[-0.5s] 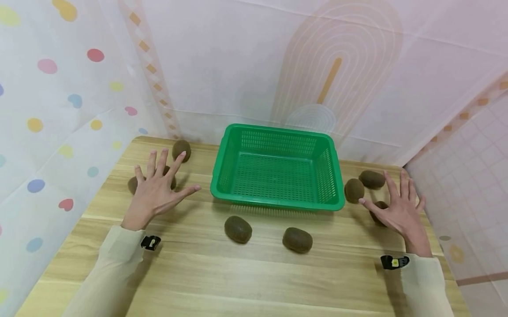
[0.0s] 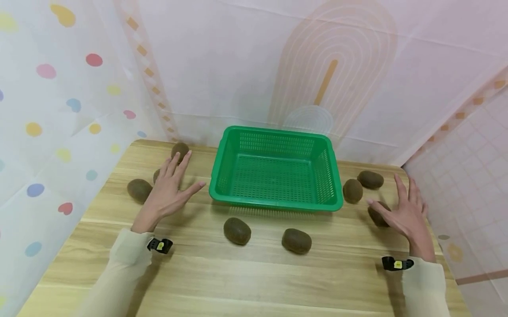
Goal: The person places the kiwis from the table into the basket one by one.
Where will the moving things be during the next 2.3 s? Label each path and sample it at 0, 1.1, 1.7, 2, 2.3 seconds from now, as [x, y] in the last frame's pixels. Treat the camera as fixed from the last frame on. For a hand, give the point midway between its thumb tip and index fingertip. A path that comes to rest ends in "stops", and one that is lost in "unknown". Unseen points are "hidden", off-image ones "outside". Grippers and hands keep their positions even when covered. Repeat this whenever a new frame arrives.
left hand: [185, 168] [202, 161] [207, 163] stops
right hand: [371, 188] [370, 199] [363, 204] stops

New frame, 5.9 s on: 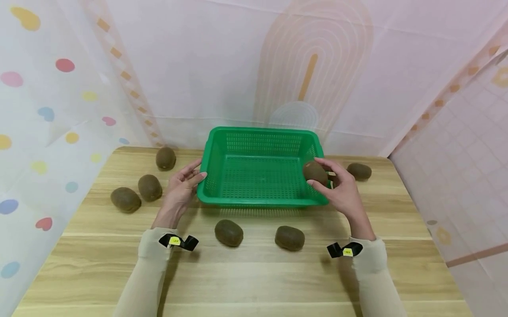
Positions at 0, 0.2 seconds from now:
brown kiwi: [316, 174] [299, 193]

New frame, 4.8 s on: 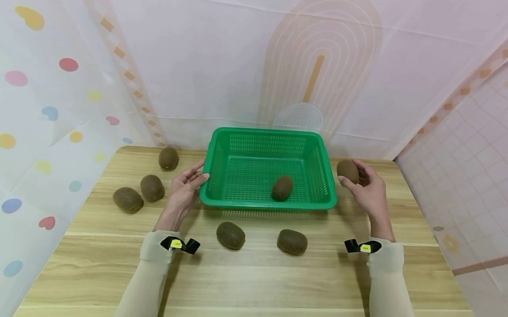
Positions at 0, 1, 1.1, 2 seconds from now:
brown kiwi: [348, 172] [331, 171] [328, 172] [302, 195]
right hand: [334, 167] [317, 169] [314, 170] [310, 171]

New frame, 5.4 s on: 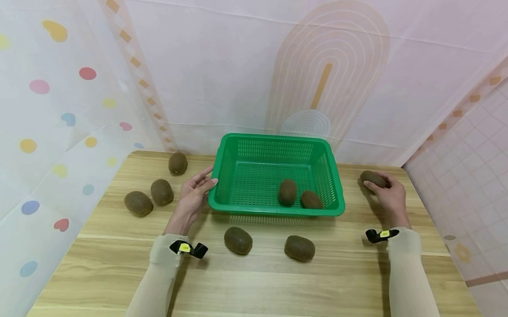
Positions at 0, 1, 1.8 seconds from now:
brown kiwi: [373, 180] [369, 172] [360, 166]
right hand: [358, 175] [355, 168] [346, 163]

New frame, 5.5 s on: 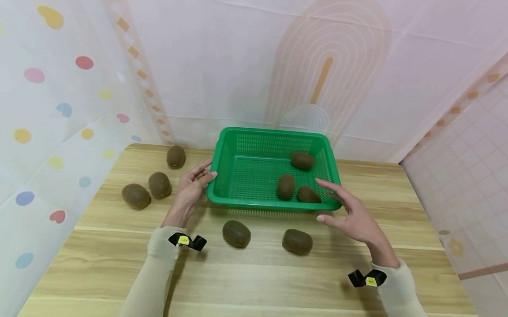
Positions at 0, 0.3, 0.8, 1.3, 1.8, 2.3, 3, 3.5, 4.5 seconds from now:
brown kiwi: [297, 241] [297, 241] [297, 241] [297, 241] [297, 241] [298, 241] [297, 240] [296, 235] [302, 208]
right hand: [306, 198] [304, 207] [298, 221] [288, 230] [283, 234] [282, 238] [282, 237] [282, 233] [289, 207]

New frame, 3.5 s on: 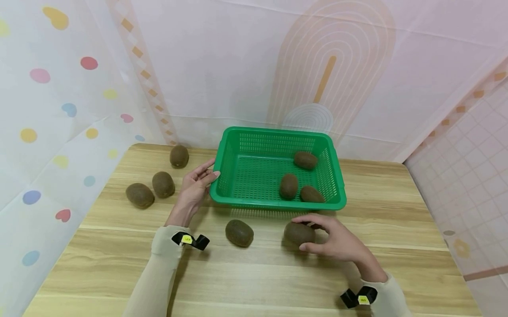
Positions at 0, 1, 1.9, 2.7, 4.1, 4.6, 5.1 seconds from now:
brown kiwi: [299, 234] [305, 207] [314, 174] [305, 175] stops
right hand: [285, 232] [292, 207] [300, 172] [304, 163] [328, 163] [326, 171] [325, 172]

